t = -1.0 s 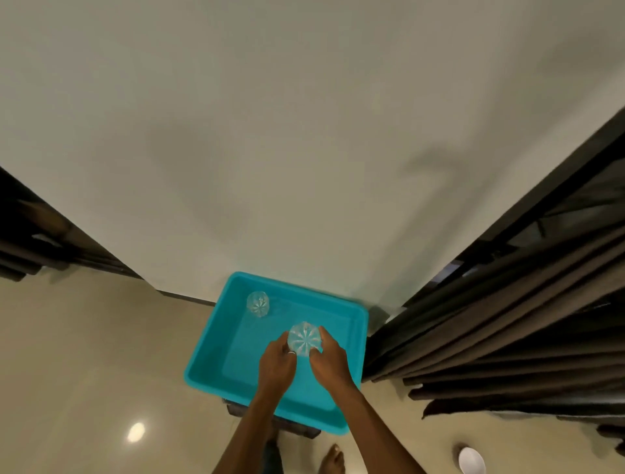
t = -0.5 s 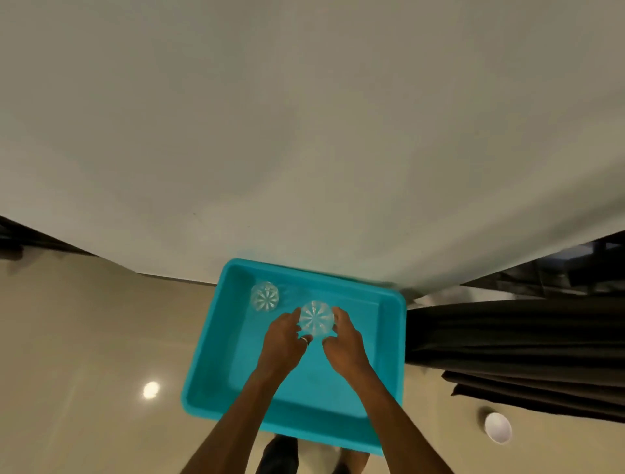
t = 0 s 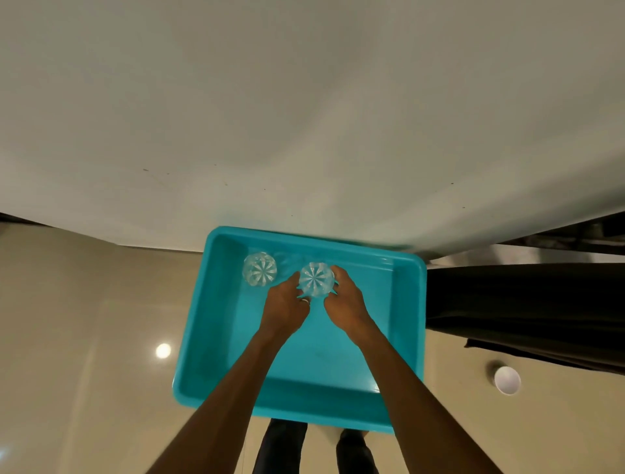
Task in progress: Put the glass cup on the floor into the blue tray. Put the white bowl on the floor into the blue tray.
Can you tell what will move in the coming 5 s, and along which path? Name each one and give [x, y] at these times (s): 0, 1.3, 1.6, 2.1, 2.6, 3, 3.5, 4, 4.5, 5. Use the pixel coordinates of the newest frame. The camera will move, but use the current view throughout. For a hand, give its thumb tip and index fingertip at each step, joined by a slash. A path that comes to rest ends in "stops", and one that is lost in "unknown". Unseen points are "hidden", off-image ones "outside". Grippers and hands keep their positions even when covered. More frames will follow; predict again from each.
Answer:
left hand: [300, 302]/[311, 280] [347, 341]/[323, 318] [394, 422]/[367, 393] outside outside outside outside outside outside [538, 390]/[520, 384]
right hand: [332, 299]/[322, 272] [374, 333]/[376, 304] [424, 416]/[422, 385] outside outside outside outside outside outside [557, 405]/[551, 395]

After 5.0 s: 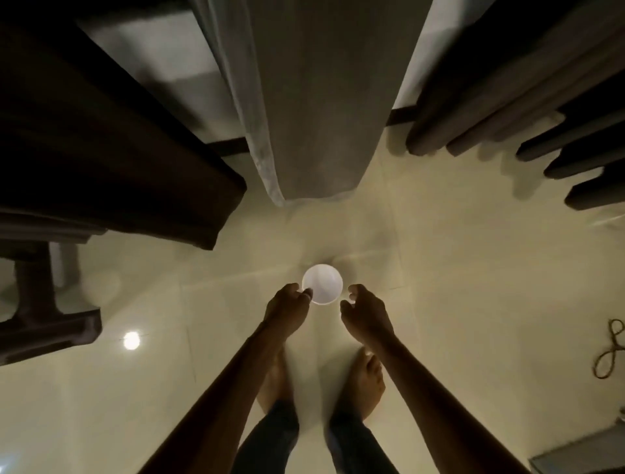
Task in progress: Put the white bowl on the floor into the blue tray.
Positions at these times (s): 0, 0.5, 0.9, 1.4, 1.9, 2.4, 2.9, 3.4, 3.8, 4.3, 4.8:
small white bowl: [321, 283] [323, 283] [323, 285] [322, 300] hidden hidden hidden hidden hidden hidden outside
left hand: [309, 290]/[299, 287] [313, 279]/[300, 271] [306, 278]/[308, 270] [285, 302]/[281, 277] unknown
right hand: [345, 305]/[348, 291] [336, 293]/[337, 278] [338, 280]/[343, 277] [362, 302]/[361, 282] unknown

